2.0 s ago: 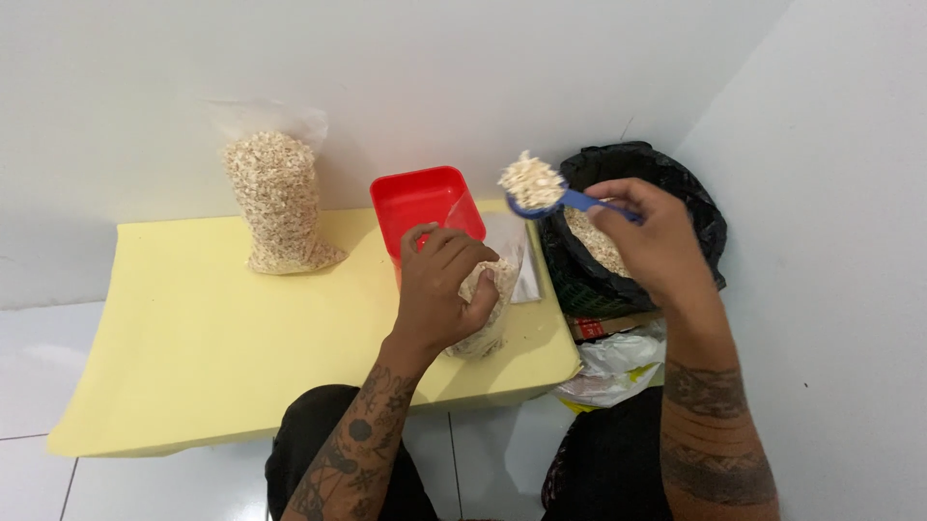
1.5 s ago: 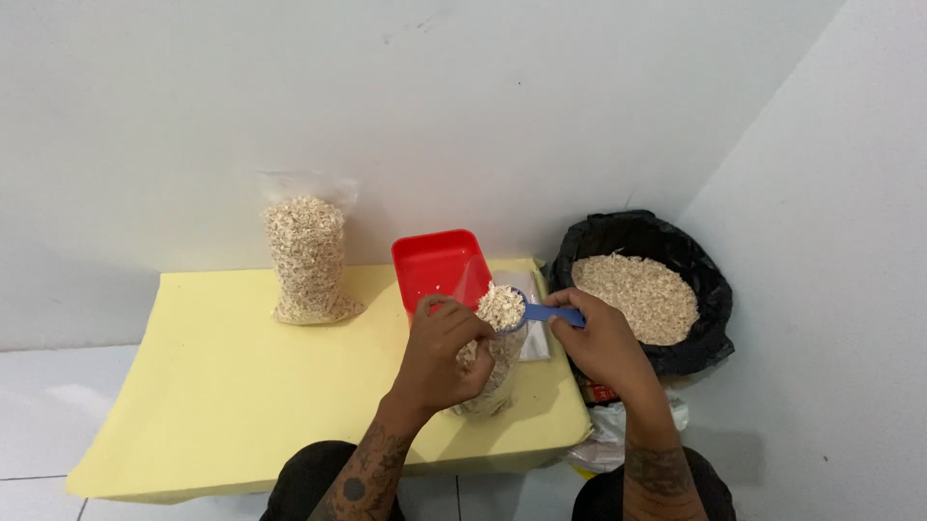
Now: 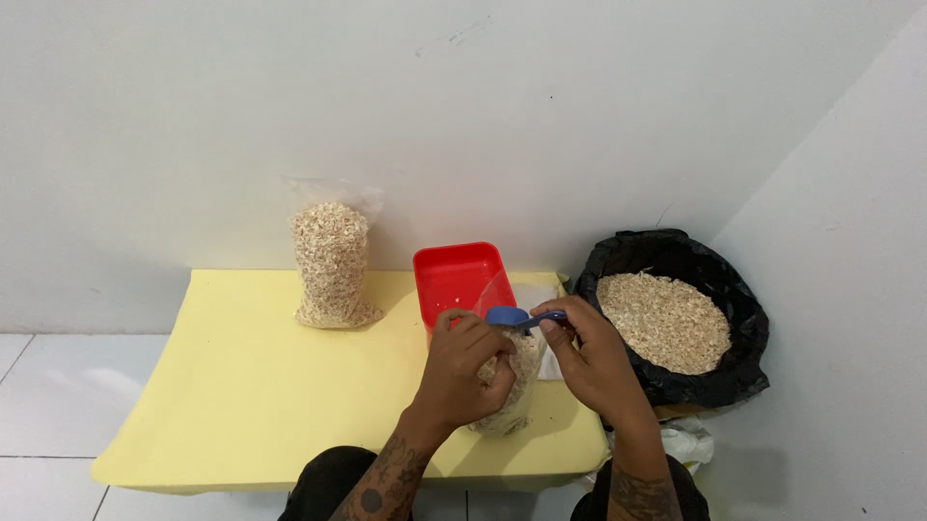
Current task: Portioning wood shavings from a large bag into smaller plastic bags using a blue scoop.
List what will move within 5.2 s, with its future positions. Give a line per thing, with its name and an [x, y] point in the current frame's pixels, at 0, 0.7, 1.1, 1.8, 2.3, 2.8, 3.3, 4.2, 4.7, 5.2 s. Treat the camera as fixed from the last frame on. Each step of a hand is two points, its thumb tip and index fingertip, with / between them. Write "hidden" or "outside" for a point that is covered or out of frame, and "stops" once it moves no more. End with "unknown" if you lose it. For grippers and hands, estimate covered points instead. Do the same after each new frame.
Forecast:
blue plastic scoop: [524, 318] [527, 317] [527, 324] [555, 295] [609, 274] [712, 295] [710, 340] [672, 369] [655, 364] [643, 361]
partly filled clear bag of shavings: [505, 376] [506, 375] [507, 377] [508, 375] [507, 362] [502, 356] stops
large black bag of shavings: [669, 321] [669, 321] [669, 321] [669, 321] [669, 321] [669, 321] [664, 317] [658, 333] stops
left hand: [500, 355]/[513, 355] [502, 357]/[513, 357] [502, 356]/[513, 357] [504, 359]/[517, 341] [514, 366]/[503, 335] [577, 435]/[584, 418] [600, 340]/[576, 336] [593, 369]/[591, 368] stops
right hand: [548, 322]/[532, 317] [553, 323]/[538, 317] [554, 326]/[538, 319] [600, 301]/[593, 284] [653, 296]/[644, 288] [753, 320]/[745, 315] [759, 346]/[751, 339] [691, 369]/[681, 363] [665, 374]/[667, 388] [655, 367]/[652, 380]

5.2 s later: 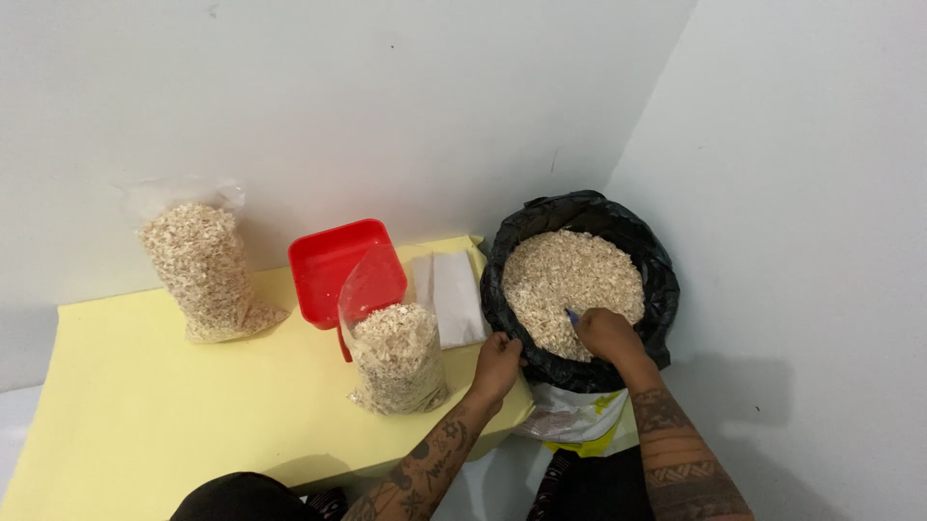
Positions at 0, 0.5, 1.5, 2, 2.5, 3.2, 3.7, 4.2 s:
blue plastic scoop: [574, 318] [606, 305] [612, 289] [612, 282] [601, 275] [549, 265] [444, 276] [432, 311]
partly filled clear bag of shavings: [392, 343] [392, 343] [392, 343] [392, 343] [392, 343] [404, 356] [402, 357] [410, 357]
large black bag of shavings: [578, 291] [578, 285] [584, 283] [583, 279] [581, 271] stops
left hand: [518, 341]/[519, 340] [519, 331]/[524, 332] [523, 330]/[525, 331] [526, 322]/[525, 322] [533, 384]/[532, 360] [396, 375]/[386, 328] [355, 356]/[367, 341] [361, 350]/[378, 342]
right hand: [585, 323]/[586, 336] [620, 302]/[613, 315] [630, 295]/[634, 286] [627, 290]/[626, 285] [607, 289]/[612, 280] [561, 285]/[563, 268] [459, 298]/[461, 273] [451, 310]/[449, 304]

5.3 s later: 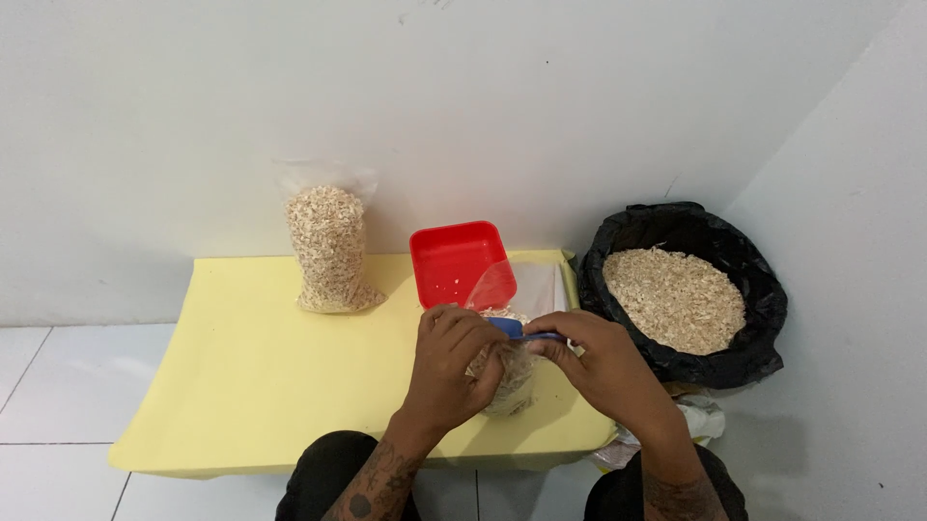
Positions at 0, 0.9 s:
right hand: [531, 350]/[531, 335] [549, 326]/[539, 315]

